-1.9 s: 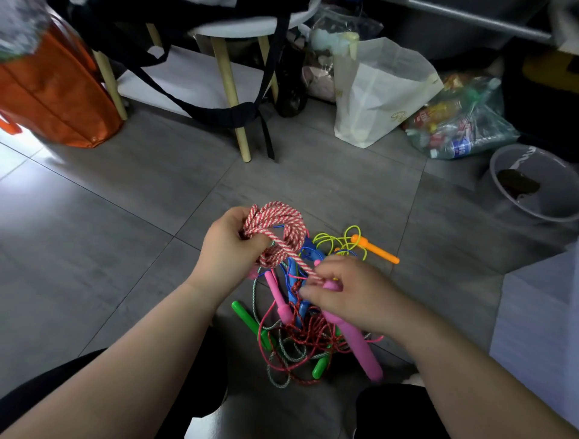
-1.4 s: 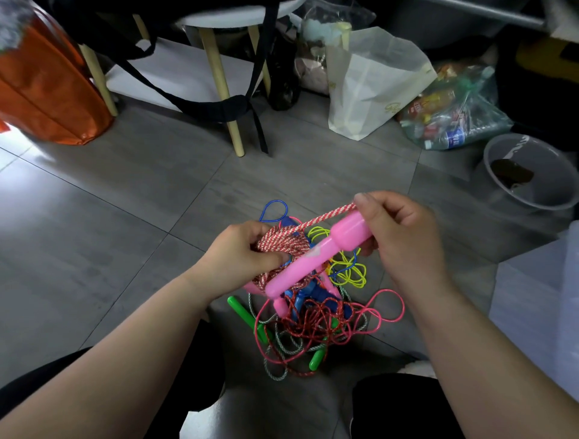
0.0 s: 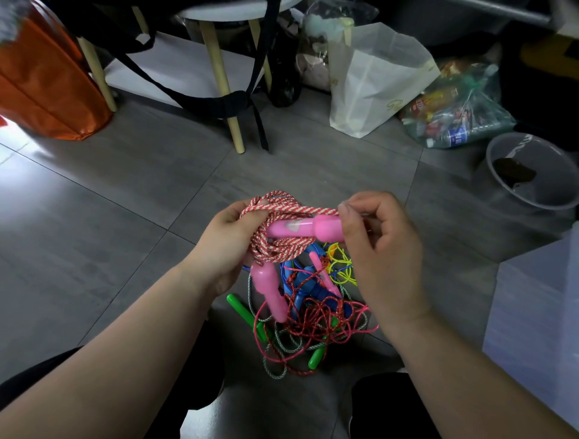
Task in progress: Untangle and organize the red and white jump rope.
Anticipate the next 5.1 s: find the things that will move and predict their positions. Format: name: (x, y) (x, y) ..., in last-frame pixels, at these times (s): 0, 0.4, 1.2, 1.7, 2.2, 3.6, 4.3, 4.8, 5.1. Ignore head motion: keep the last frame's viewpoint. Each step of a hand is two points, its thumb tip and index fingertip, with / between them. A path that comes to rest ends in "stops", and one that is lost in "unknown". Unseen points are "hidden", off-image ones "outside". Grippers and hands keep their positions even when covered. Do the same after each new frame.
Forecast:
red and white jump rope with pink handles: (279, 231) (285, 235) (301, 241) (306, 236) (294, 225) (267, 213) (286, 245) (292, 286) (286, 289)
left hand: (266, 210)/(276, 210) (290, 229)/(292, 231) (307, 236)/(313, 225) (313, 226)/(324, 218) (285, 201)/(314, 215) (292, 222)/(289, 186) (297, 253)/(293, 222) (321, 270)/(305, 257) (301, 271)/(295, 273)
right hand: (342, 205)/(342, 210) (300, 226)/(303, 230) (307, 240)/(297, 218) (326, 196)/(285, 208) (296, 254)/(300, 251) (337, 244)/(329, 233) (388, 244)/(387, 236) (372, 226)/(372, 209) (338, 239)/(345, 233)

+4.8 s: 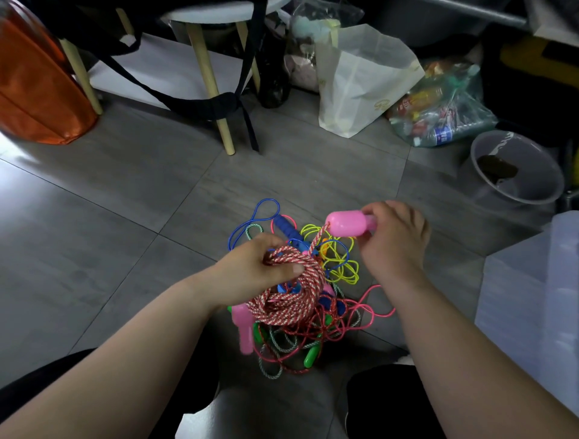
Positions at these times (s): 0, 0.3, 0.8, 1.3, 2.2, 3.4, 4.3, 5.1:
red and white jump rope with pink handles: (285, 286) (279, 288) (278, 260) (290, 258) (301, 246) (296, 231) (306, 238) (282, 227)
left hand: (313, 269)/(298, 257) (294, 271)/(287, 273) (283, 242)/(283, 234) (297, 239)/(307, 244) (317, 255)/(326, 243) (298, 229)/(307, 220) (303, 229)/(320, 224) (281, 207)/(293, 211)
right hand: (362, 224)/(361, 208) (329, 238)/(336, 232) (335, 222)/(325, 243) (316, 211)/(316, 228) (326, 202)/(334, 211) (297, 227)/(309, 200) (302, 221)/(314, 187) (349, 217)/(351, 254)

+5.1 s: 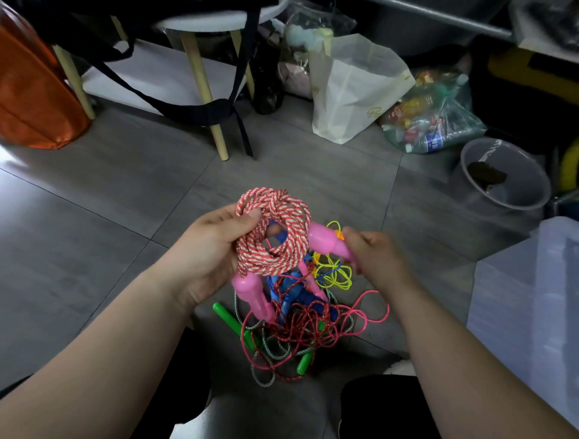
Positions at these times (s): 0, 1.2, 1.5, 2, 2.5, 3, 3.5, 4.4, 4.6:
red and white jump rope with pink handles: (272, 234) (299, 268) (301, 271) (317, 260) (325, 243) (336, 243) (307, 268) (306, 249) (309, 247)
left hand: (271, 214)/(283, 219) (309, 253)/(311, 243) (299, 257)/(303, 257) (288, 246)/(293, 267) (303, 317)/(316, 289) (315, 311)/(307, 319) (280, 247)/(270, 219) (294, 254)/(283, 219) (306, 285)/(301, 240)
right hand: (339, 224)/(342, 261) (287, 260)/(301, 250) (298, 255)/(311, 250) (313, 235)/(309, 234) (329, 218)/(322, 224) (336, 218)/(341, 231) (300, 245)/(302, 248) (314, 221)/(303, 234) (318, 218)/(302, 234)

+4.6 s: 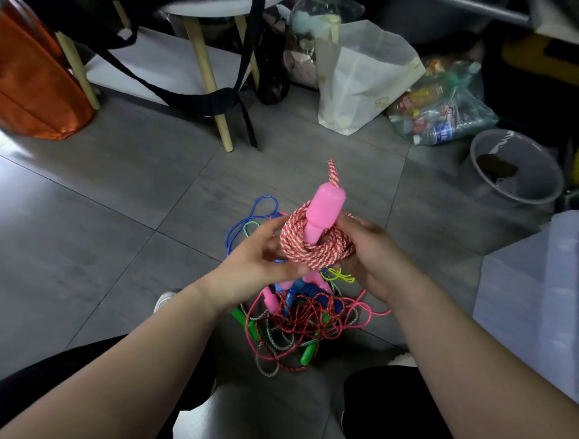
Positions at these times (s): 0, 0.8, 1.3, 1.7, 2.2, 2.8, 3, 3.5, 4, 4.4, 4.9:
red and white jump rope with pink handles: (316, 238) (317, 227) (367, 210) (316, 226) (298, 238) (307, 234) (298, 228) (293, 220) (315, 201) (361, 183) (421, 234)
left hand: (312, 276)/(308, 230) (304, 242)/(306, 224) (287, 264)/(305, 218) (317, 255)/(313, 220) (313, 235)/(303, 214) (302, 223)/(317, 228) (290, 208)/(300, 219) (296, 205)/(287, 205) (293, 173)/(308, 190) (331, 173)/(340, 193) (341, 249)/(337, 240)
right hand: (324, 209)/(309, 225) (325, 222)/(312, 225) (354, 209)/(352, 209) (327, 214)/(328, 204) (303, 226)/(308, 205) (340, 194)/(296, 210) (332, 199)/(293, 233) (275, 243)/(273, 216) (283, 226)/(286, 211) (339, 193)/(334, 188) (408, 243)/(410, 239)

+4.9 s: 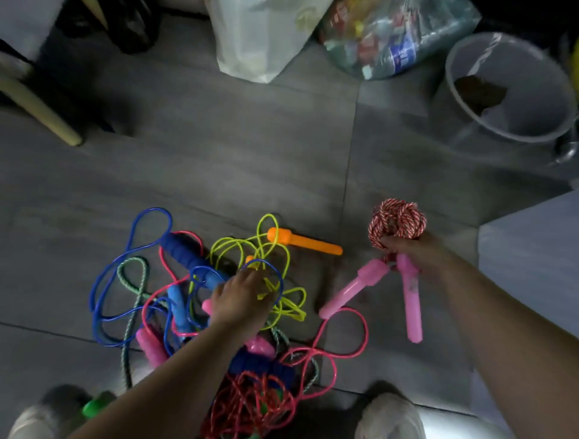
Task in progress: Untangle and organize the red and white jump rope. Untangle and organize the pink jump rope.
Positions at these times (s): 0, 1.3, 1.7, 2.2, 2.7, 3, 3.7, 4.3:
red and white jump rope with pink handles: (396, 234) (363, 197) (368, 207) stops
pink jump rope: (258, 348) (258, 348) (251, 327) (239, 326) (288, 318) (279, 336) (131, 334) (201, 291)
left hand: (273, 281)/(268, 261) (287, 287)/(276, 266) (223, 332)/(201, 296) (196, 349)/(198, 328) (152, 358)/(169, 351) outside unknown
right hand: (377, 244)/(380, 238) (358, 242)/(375, 198) (297, 274)/(301, 266) (233, 320)/(231, 293) (245, 359)/(237, 338) unknown

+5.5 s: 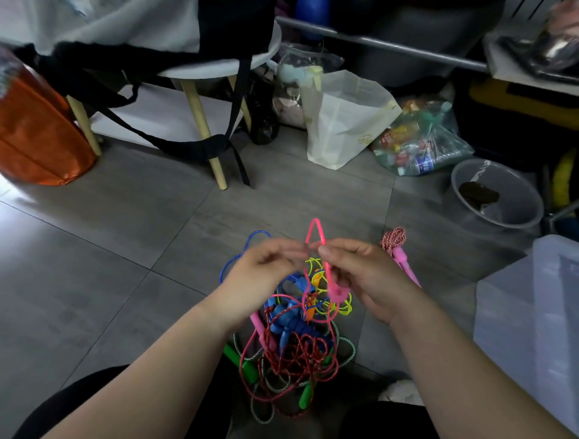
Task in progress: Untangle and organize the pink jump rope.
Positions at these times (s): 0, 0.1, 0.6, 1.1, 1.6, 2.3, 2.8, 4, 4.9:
pink jump rope: (317, 262) (314, 264) (294, 286) (262, 276) (266, 308) (281, 288) (240, 262) (252, 261) (285, 300)
left hand: (296, 261)/(308, 244) (319, 282)/(333, 258) (313, 246)/(313, 234) (246, 217)/(242, 180) (290, 267)/(310, 261) (281, 251)/(312, 243) (230, 217)/(210, 178) (244, 203)/(225, 196) (292, 331)/(317, 295)
right hand: (313, 251)/(310, 251) (311, 250)/(310, 250) (295, 246)/(285, 261) (281, 281)/(276, 277) (281, 301)/(300, 299) (311, 254)/(312, 269) (306, 291)/(290, 292) (289, 307)/(270, 299) (303, 270)/(302, 262)

